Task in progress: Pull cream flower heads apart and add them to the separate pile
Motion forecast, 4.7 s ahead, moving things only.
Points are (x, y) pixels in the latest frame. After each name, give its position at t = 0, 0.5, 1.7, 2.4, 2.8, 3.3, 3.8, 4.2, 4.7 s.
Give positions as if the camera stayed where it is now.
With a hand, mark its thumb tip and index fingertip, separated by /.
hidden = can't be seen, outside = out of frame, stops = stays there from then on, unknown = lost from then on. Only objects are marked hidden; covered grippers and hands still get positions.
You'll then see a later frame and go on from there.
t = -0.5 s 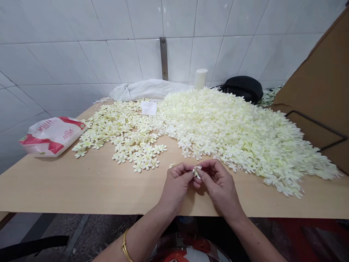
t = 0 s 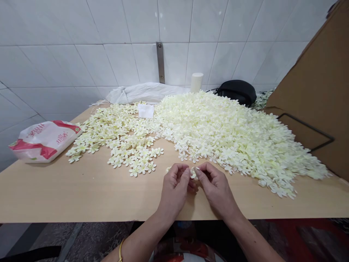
small stack of cream flower heads: (194, 173) (193, 174) (204, 182) (200, 181) (203, 181) (207, 180) (199, 164) (213, 164) (212, 176)
left hand: (193, 169)/(191, 171) (192, 171)/(193, 177) (203, 176)/(195, 182) (189, 170)/(184, 174) (195, 175)/(188, 179) (192, 140)/(188, 141) (176, 147)/(177, 154) (175, 165)/(176, 172) (185, 160)/(185, 167)
right hand: (195, 170)/(196, 178) (193, 170)/(192, 181) (197, 169)/(199, 178) (198, 169)/(202, 180) (204, 165)/(214, 183) (205, 167)/(209, 183) (199, 168)/(207, 184) (200, 158)/(215, 171) (207, 138)/(207, 150)

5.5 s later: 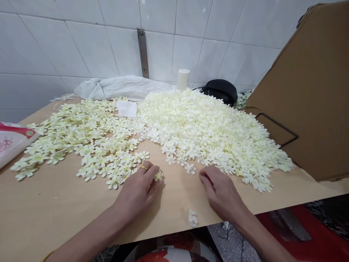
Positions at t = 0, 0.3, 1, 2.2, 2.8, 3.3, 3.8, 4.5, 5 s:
small stack of cream flower heads: (193, 218) (193, 218) (186, 166) (152, 145) (161, 146) (161, 151) (160, 151) (162, 147) hidden
left hand: (157, 180)/(160, 176) (159, 178)/(157, 173) (160, 182)/(159, 179) (155, 147)/(150, 144) (158, 142)/(159, 147) (161, 152)/(156, 155) (160, 153)/(157, 153) (161, 147)/(157, 152) (160, 159)/(157, 163)
right hand: (203, 174)/(201, 181) (193, 229)/(186, 202) (188, 159)/(182, 161) (154, 144)/(156, 140) (160, 142)/(162, 149) (161, 137)/(167, 151) (157, 146)/(160, 144) (159, 138)/(167, 151) (162, 137)/(169, 148)

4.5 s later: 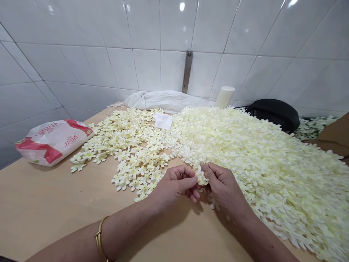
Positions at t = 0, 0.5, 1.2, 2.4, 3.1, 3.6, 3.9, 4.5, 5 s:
cream flower head: hidden (192, 208) (188, 196) (196, 182) (197, 178) (198, 174) (199, 176) (206, 173) hidden
left hand: (203, 179)/(195, 182) (197, 191)/(192, 196) (194, 175)/(191, 182) (201, 181)/(197, 183) (193, 173)/(196, 178) (203, 178)/(201, 180) (205, 183)/(199, 180) (204, 177)/(198, 174) (201, 171)/(195, 168)
right hand: (199, 165)/(206, 183) (203, 165)/(209, 180) (194, 172)/(197, 182) (193, 180)/(192, 180) (212, 162)/(213, 169) (195, 174)/(196, 177) (200, 169)/(202, 181) (212, 160)/(212, 175) (226, 157)/(220, 163)

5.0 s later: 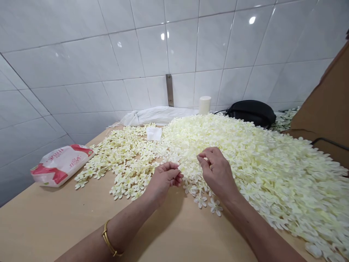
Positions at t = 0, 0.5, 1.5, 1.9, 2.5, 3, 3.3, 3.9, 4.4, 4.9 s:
left hand: (182, 171)/(178, 169) (184, 173)/(181, 176) (186, 174)/(184, 174) (183, 171)/(177, 176) (181, 171)/(179, 178) (176, 168)/(175, 175) (180, 171)/(180, 179) (186, 174)/(182, 178) (182, 171)/(177, 177) (179, 170)/(172, 174)
right hand: (201, 156)/(198, 161) (184, 167)/(188, 180) (184, 165)/(190, 180) (179, 169)/(187, 173) (186, 166)/(186, 176) (195, 158)/(196, 167) (191, 161)/(192, 167) (184, 166)/(193, 181) (188, 165)/(187, 171) (185, 169)/(185, 174)

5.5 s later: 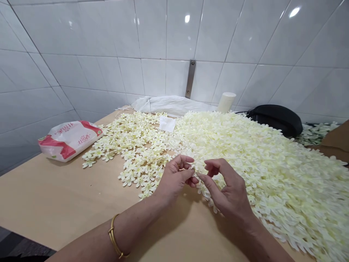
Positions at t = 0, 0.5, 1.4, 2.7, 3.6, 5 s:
cream flower head: (196, 173) (201, 174) (200, 207) (192, 204) (192, 204) hidden
left hand: (198, 172)/(194, 163) (209, 179)/(201, 169) (206, 194)/(200, 203) (202, 169)/(200, 180) (201, 167)/(197, 176) (209, 172)/(202, 184)
right hand: (205, 173)/(203, 169) (202, 169)/(202, 179) (211, 162)/(221, 179) (204, 168)/(204, 177) (202, 167)/(209, 183) (206, 170)/(201, 178)

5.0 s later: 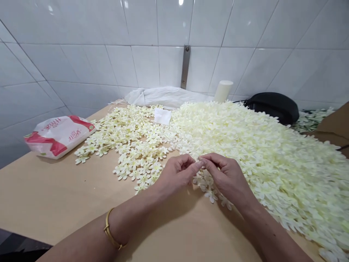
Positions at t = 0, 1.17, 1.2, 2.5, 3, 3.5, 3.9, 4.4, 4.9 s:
cream flower head: (200, 162) (197, 162) (199, 162) (198, 161) (198, 162) (198, 182) (199, 201) stops
left hand: (204, 162)/(198, 173) (199, 162)/(194, 169) (198, 161)/(194, 169) (197, 162)/(193, 166) (197, 160)/(192, 163) (191, 172)/(192, 175) (202, 186)/(193, 191) (199, 166)/(196, 168) (196, 168)/(201, 164)
right hand: (202, 159)/(196, 168) (195, 161)/(202, 169) (195, 161)/(203, 169) (200, 155)/(205, 171) (201, 157)/(200, 170) (206, 153)/(208, 163) (207, 151)/(212, 164) (201, 157)/(194, 166) (198, 162)/(191, 160)

